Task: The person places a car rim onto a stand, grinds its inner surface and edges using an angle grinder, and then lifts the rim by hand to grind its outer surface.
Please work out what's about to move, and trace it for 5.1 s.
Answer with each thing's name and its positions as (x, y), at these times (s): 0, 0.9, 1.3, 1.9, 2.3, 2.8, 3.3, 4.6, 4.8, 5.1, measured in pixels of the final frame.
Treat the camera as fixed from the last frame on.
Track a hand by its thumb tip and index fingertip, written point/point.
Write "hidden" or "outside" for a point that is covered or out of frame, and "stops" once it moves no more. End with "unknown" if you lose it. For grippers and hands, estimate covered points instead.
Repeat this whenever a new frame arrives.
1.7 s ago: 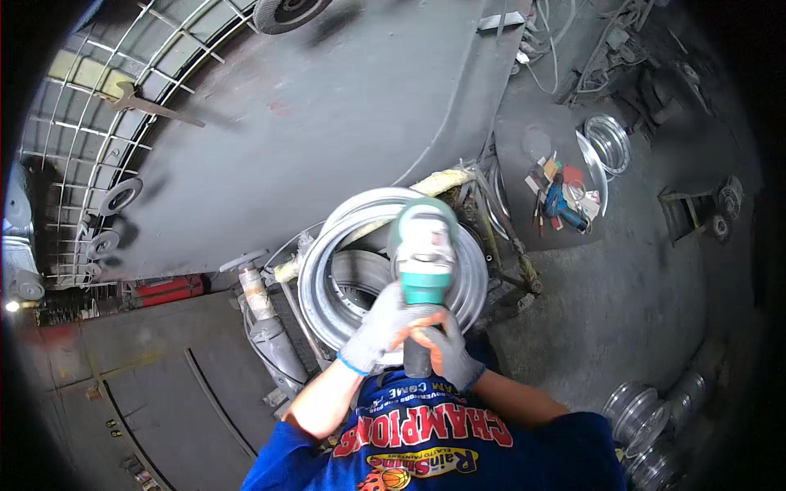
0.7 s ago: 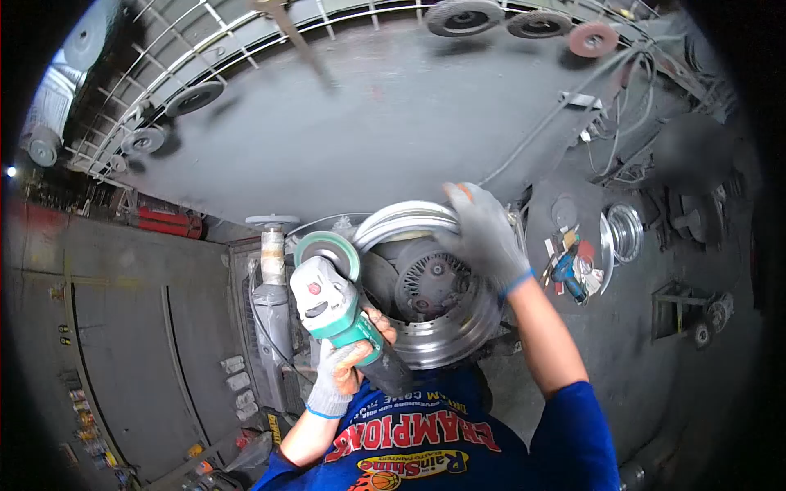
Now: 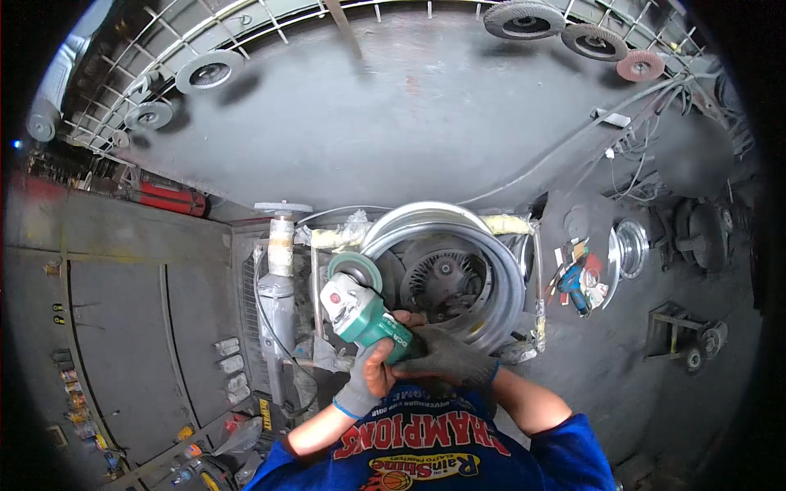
green angle grinder: (366, 317) (387, 312) (388, 302) (396, 306) (384, 305) (423, 290) (334, 321) (482, 299) (463, 295) (376, 319)
left hand: (381, 347)/(405, 315) (403, 339)/(423, 327) (412, 329)/(423, 311) (411, 342)/(433, 315) (390, 323)/(423, 307) (420, 313)/(456, 309) (347, 319)/(370, 316) (489, 291)/(491, 315) (471, 321)/(485, 314) (393, 341)/(424, 320)
right hand: (399, 375)/(393, 349) (403, 368)/(398, 328) (401, 351)/(395, 337) (405, 375)/(401, 340) (398, 356)/(399, 333) (443, 355)/(423, 328) (322, 343)/(342, 334) (514, 329)/(454, 335) (477, 351)/(445, 330) (393, 365)/(390, 342)

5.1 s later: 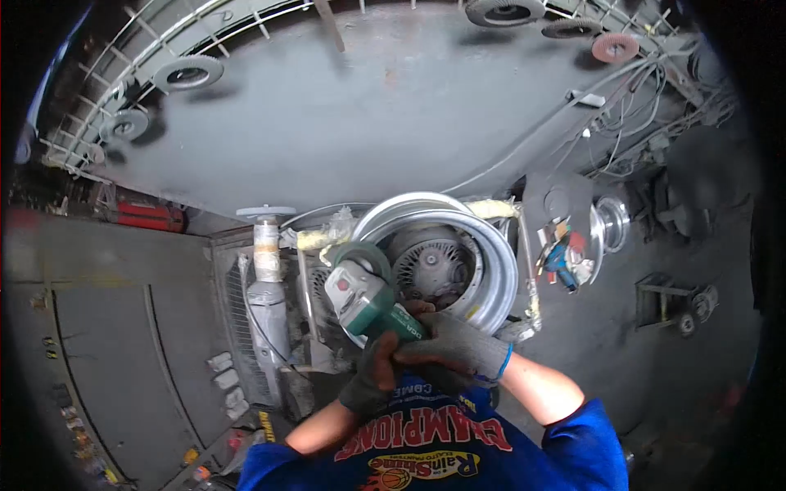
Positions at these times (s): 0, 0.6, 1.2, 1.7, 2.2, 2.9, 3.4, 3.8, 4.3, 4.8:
green angle grinder: (378, 313) (434, 277) (415, 285) (456, 288) (415, 289) (392, 305) (480, 293) (449, 303) (367, 328) (439, 299)
left hand: (399, 333)/(426, 309) (446, 301)/(447, 284) (440, 303)/(442, 287) (458, 313)/(469, 302) (438, 311)/(443, 290) (421, 325)/(426, 295) (485, 317)/(485, 304) (467, 339)/(467, 313) (393, 357)/(397, 323) (455, 333)/(456, 318)
right hand: (401, 358)/(393, 336) (459, 327)/(442, 311) (435, 328)/(427, 313) (465, 336)/(451, 321) (424, 329)/(418, 316) (410, 346)/(410, 321) (463, 335)/(458, 327) (497, 322)/(508, 302) (494, 245)/(493, 211) (463, 339)/(448, 325)

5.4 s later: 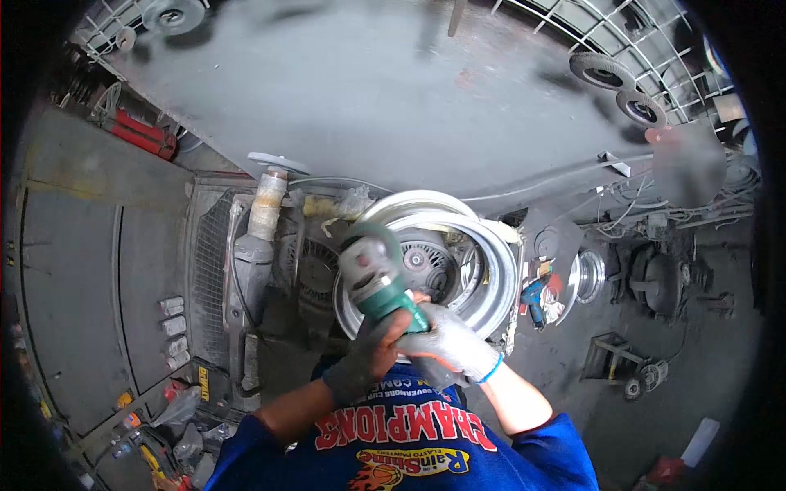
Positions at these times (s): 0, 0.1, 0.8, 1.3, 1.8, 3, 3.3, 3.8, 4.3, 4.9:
green angle grinder: (384, 298) (419, 282) (379, 313) (471, 287) (382, 295) (388, 303) (489, 292) (351, 319) (491, 285) (405, 299)
left hand: (413, 318)/(425, 300) (444, 311)/(451, 299) (416, 338)/(419, 302) (472, 325)/(486, 311) (408, 323)/(420, 306) (404, 328)/(429, 303) (513, 292)/(512, 298) (324, 312)/(394, 302) (505, 272)/(507, 298) (398, 303)/(439, 298)
right hand: (399, 349)/(405, 332) (419, 337)/(418, 326) (402, 353)/(410, 324) (446, 337)/(441, 316) (398, 347)/(404, 310) (399, 359)/(396, 325) (493, 330)/(458, 317) (351, 363)/(365, 345) (508, 318)/(463, 309) (411, 347)/(405, 311)

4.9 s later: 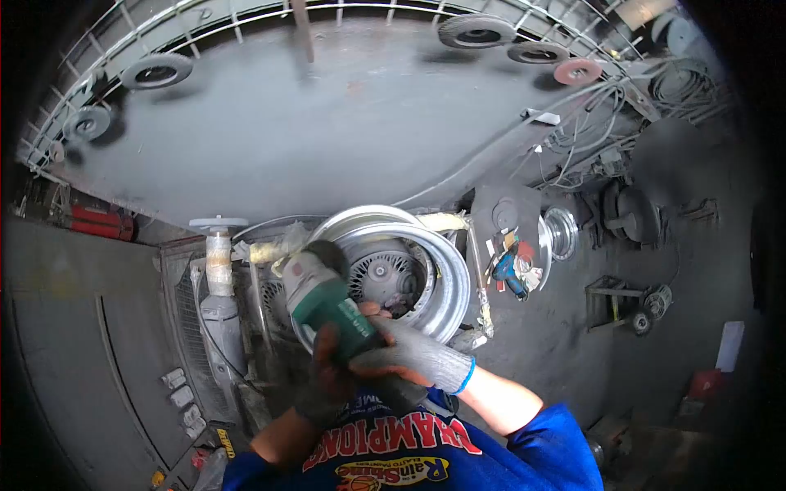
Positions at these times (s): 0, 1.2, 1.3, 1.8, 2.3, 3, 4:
green angle grinder: (339, 319) (423, 290) (454, 295) (358, 309) (414, 290) (352, 301) (334, 339)
left hand: (327, 326)/(375, 309) (411, 265)/(425, 281) (457, 268)/(453, 286) (386, 333)/(389, 303) (435, 321)/(430, 302) (371, 326)/(366, 303) (363, 370)/(361, 331)
right hand: (356, 362)/(346, 330) (447, 317)/(413, 325) (475, 307)/(435, 317) (380, 361)/(372, 328) (405, 346)/(400, 320) (367, 348)/(367, 317) (455, 303)/(451, 283)

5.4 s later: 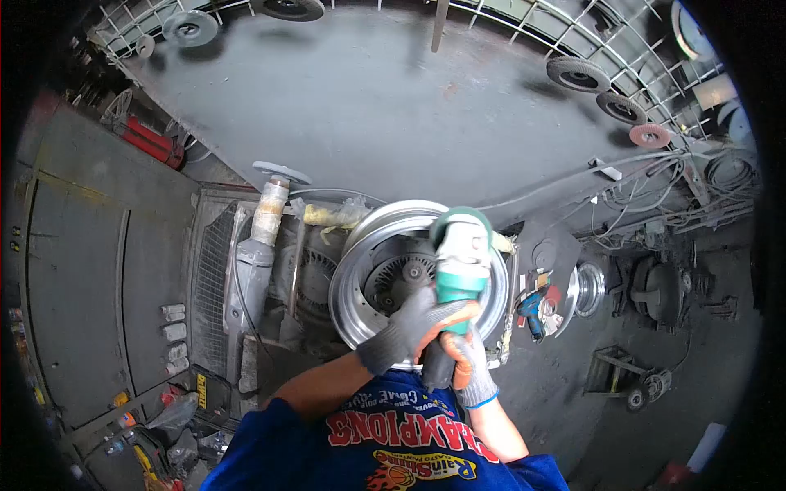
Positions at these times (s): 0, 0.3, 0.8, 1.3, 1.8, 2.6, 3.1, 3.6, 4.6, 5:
green angle grinder: (457, 285) (377, 298) (470, 287) (382, 299) (467, 290) (466, 288) (343, 333) (451, 277) (382, 289) (401, 287)
left hand: (468, 310)/(468, 307) (390, 317)/(415, 302) (473, 333)/(488, 302) (408, 318)/(417, 298) (470, 332)/(481, 308) (483, 291)/(484, 296) (319, 358)/(382, 331) (451, 262)/(468, 282) (374, 270)/(413, 285) (387, 258)/(428, 285)
right hand: (440, 333)/(432, 325) (397, 353)/(399, 333) (449, 345)/(442, 325) (410, 349)/(406, 328) (470, 342)/(446, 330) (482, 336)/(447, 326) (371, 359)/(356, 352) (472, 304)/(430, 314) (395, 321)/(384, 316) (422, 327)/(405, 311)

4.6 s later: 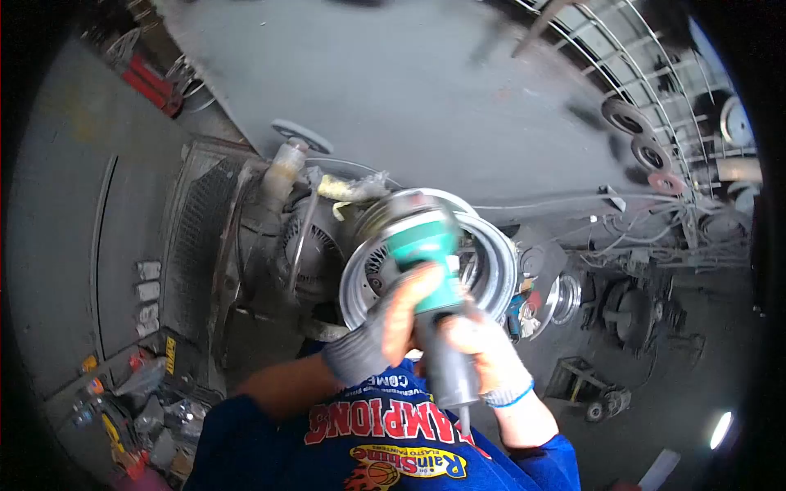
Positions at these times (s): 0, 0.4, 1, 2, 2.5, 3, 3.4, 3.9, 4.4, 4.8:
green angle grinder: (432, 285) (445, 284) (455, 282) (449, 279) (494, 308) (436, 276) (491, 318) (422, 304) (437, 301) (413, 301)
left hand: (428, 265)/(458, 284) (440, 254)/(469, 285) (473, 299)/(475, 301) (462, 304)/(460, 290) (485, 328)/(486, 322) (456, 305)/(453, 289) (478, 333)/(476, 326) (437, 343)/(436, 309) (463, 335)/(457, 316) (432, 320)/(441, 305)
right hand: (456, 323)/(426, 312) (461, 327)/(442, 307) (478, 322)/(451, 302) (450, 326)/(442, 297) (474, 342)/(465, 325) (423, 325)/(431, 291) (470, 352)/(469, 337) (485, 313)/(491, 294) (445, 353)/(437, 329) (424, 343)/(418, 322)

